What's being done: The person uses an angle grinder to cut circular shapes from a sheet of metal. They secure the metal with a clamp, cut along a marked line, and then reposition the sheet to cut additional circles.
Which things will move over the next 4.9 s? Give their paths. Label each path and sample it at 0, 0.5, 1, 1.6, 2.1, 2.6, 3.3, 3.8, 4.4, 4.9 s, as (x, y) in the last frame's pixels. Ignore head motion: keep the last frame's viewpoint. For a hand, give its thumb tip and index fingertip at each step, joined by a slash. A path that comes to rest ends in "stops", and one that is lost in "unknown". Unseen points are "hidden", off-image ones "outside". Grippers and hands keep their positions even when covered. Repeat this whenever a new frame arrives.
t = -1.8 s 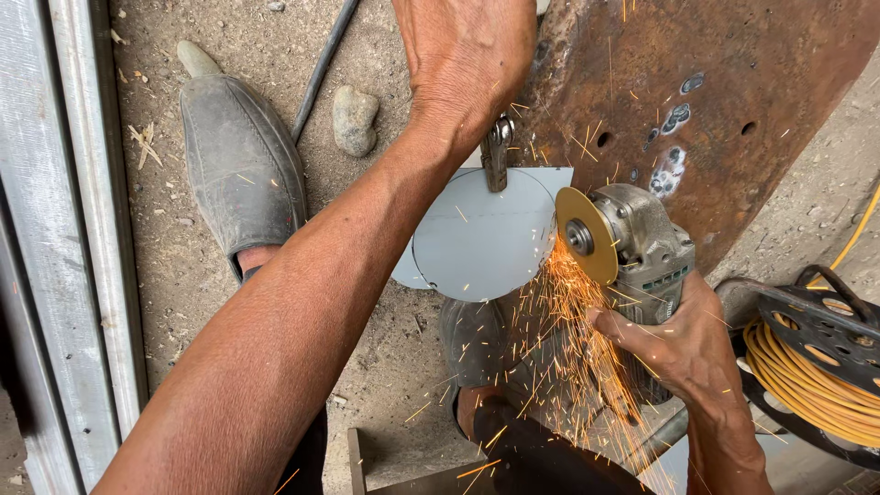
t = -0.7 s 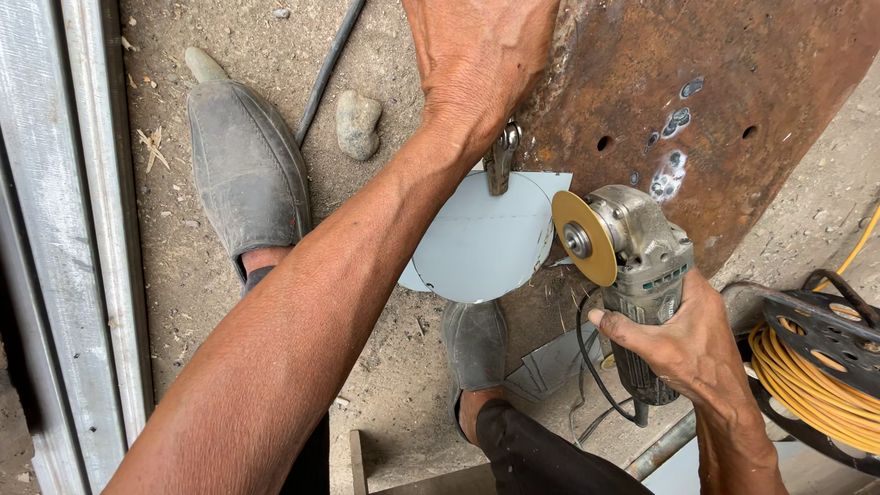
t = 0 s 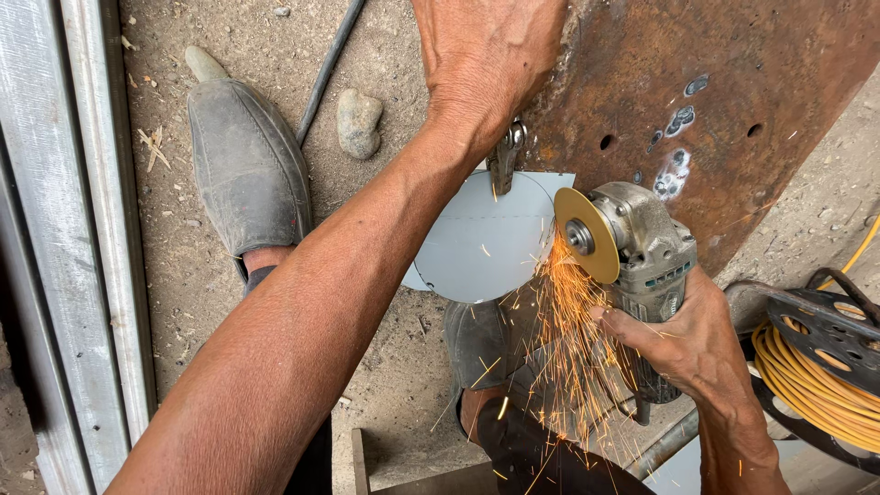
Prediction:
angle grinder: (645, 269) (644, 266) (651, 270) (650, 264) (648, 263) (649, 261) (648, 256) (666, 266) (657, 255) (656, 250)
locking pliers: (506, 150) (506, 147) (511, 148) (515, 147) (516, 147) (517, 144) (521, 142) stops
left hand: outside/(512, 5) outside/(518, 3) outside/(521, 0) outside/(521, 4) outside/(521, 7) stops
right hand: (605, 318)/(632, 273) (602, 309)/(626, 259) (610, 318)/(638, 266) (609, 312)/(636, 254) (609, 314)/(635, 259) (608, 312)/(635, 259) (602, 306)/(635, 251) (621, 313)/(650, 254) (618, 305)/(653, 248) (621, 302)/(649, 247)

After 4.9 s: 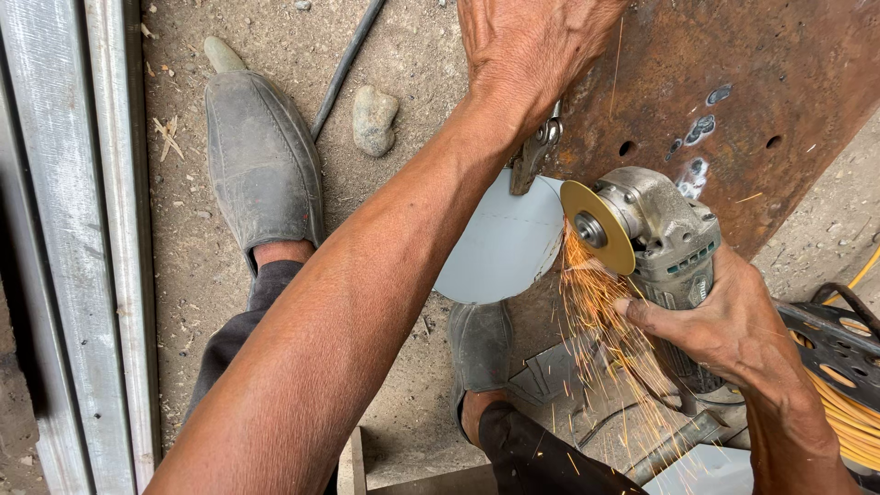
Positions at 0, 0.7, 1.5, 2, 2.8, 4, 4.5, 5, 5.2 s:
angle grinder: (665, 258) (666, 254) (675, 255) (669, 250) (665, 245) (657, 242) stops
left hand: outside/(548, 10) outside/(554, 5) outside outside/(553, 3) outside unknown
right hand: (629, 309)/(659, 255) (624, 305)/(655, 251) (634, 308)/(659, 244) (628, 302)/(662, 239) (626, 296)/(650, 230) (621, 296)/(662, 224) (621, 292)/(657, 214) (621, 290)/(643, 211) (625, 293)/(655, 214)

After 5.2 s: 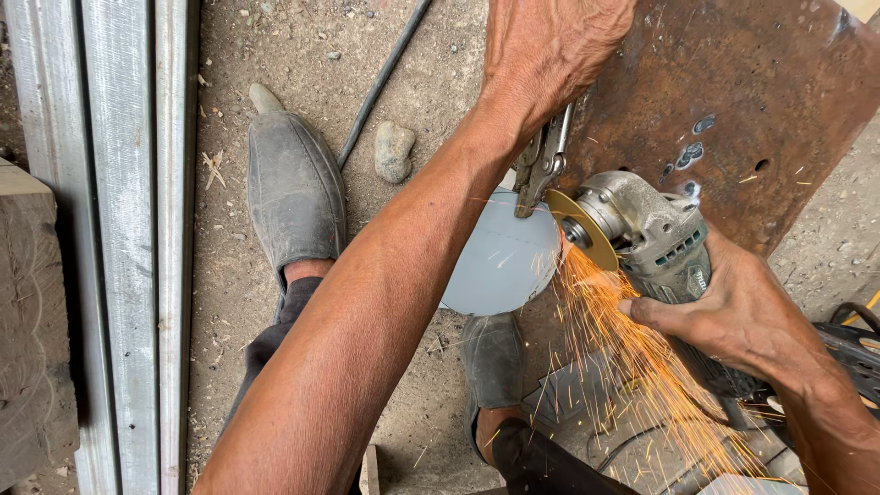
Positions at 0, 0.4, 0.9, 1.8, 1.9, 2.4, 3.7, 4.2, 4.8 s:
angle grinder: (663, 258) (686, 260) (668, 254) (664, 254) (666, 259) (667, 263) (661, 258) (675, 274) (672, 278)
right hand: (631, 309)/(658, 234) (653, 318)/(684, 247) (637, 316)/(662, 240) (628, 315)/(657, 244) (633, 320)/(662, 247) (628, 317)/(667, 254) (624, 312)/(659, 243) (636, 326)/(665, 254) (636, 332)/(669, 270)

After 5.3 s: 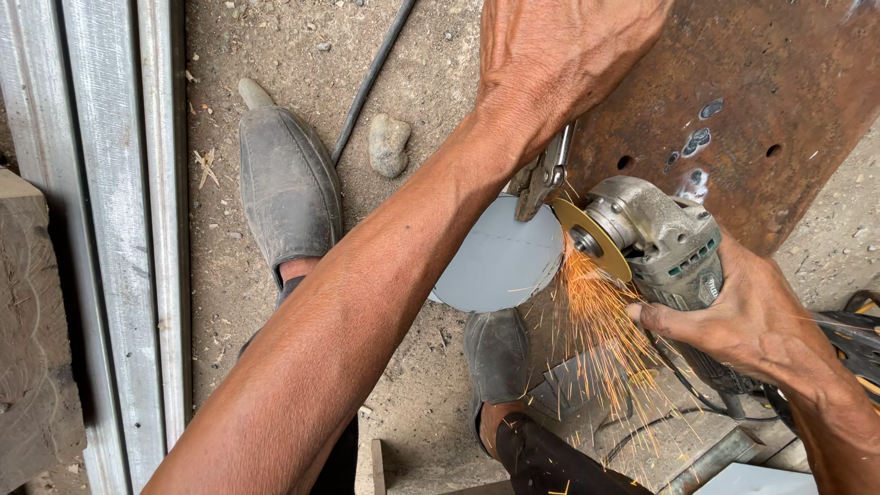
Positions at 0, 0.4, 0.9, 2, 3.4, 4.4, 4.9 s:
angle grinder: (674, 265) (671, 269) (674, 300) (659, 287) (664, 271) stops
locking pliers: (546, 168) (546, 170) (504, 161) (512, 167) (526, 170) (548, 184) (552, 181)
right hand: (639, 312)/(678, 245) (643, 320)/(673, 253) (640, 348)/(670, 292) (623, 337)/(657, 280) (630, 319)/(665, 256) (640, 319)/(672, 253) (632, 315)/(668, 245)

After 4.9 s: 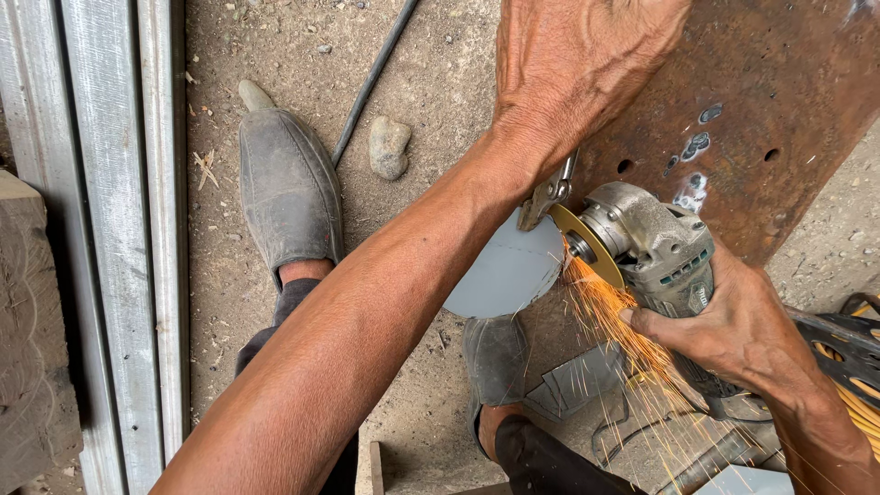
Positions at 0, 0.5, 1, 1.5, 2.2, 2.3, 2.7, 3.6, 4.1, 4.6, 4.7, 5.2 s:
angle grinder: (667, 268) (666, 270) (673, 280) (717, 333) (746, 336) (740, 333) (751, 316) (678, 272) (664, 236) (688, 246) (672, 239) (675, 240)
locking pliers: (551, 184) (552, 180) (550, 181) (542, 212) (530, 254) (513, 267) (577, 236) (482, 120) (507, 131) (500, 136) (497, 137) (511, 146)
metal sheet with marked circle: (506, 264) (507, 263) (504, 263) (459, 223) (388, 162) (427, 186) (478, 150) (518, 251) stops
left hand: outside outside outside outside (619, 363)/(620, 378) (608, 382)/(616, 388) (716, 366)/(777, 369) outside outside outside outside outside
right hand: (631, 317)/(666, 248) (629, 318)/(658, 248) (642, 329)/(670, 266) (697, 358)/(694, 319) (737, 347)/(711, 334) (740, 341)/(712, 326) (730, 342)/(713, 325) (648, 320)/(683, 252) (664, 294)/(711, 214) (678, 304)/(721, 231) (674, 299)/(715, 230) (681, 301)/(719, 224)

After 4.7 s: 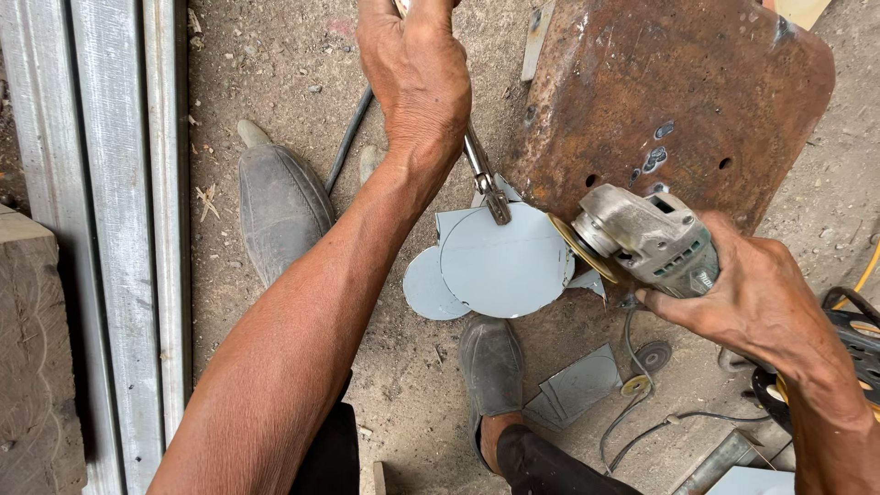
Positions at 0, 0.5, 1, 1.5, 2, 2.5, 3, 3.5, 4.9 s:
angle grinder: (649, 245) (651, 246) (643, 254) (681, 312) (809, 320) outside (865, 406) (754, 387) outside
locking pliers: (477, 159) (491, 167) (480, 165) (415, 112) (584, 112) (669, 343) (625, 313) (497, 92) (624, 226)
metal sheet with marked circle: (503, 258) (504, 259) (500, 261) (510, 233) (611, 314) (715, 464) (714, 438) (724, 250) (677, 371)
left hand: outside outside/(438, 22) outside/(426, 8) outside unknown
right hand: (655, 301)/(687, 234) (662, 303)/(691, 228) (651, 308)/(683, 232) (660, 347)/(704, 297) (752, 376)/(872, 313) (811, 449)/outside (779, 449)/outside (695, 414)/(786, 360) (816, 427)/outside

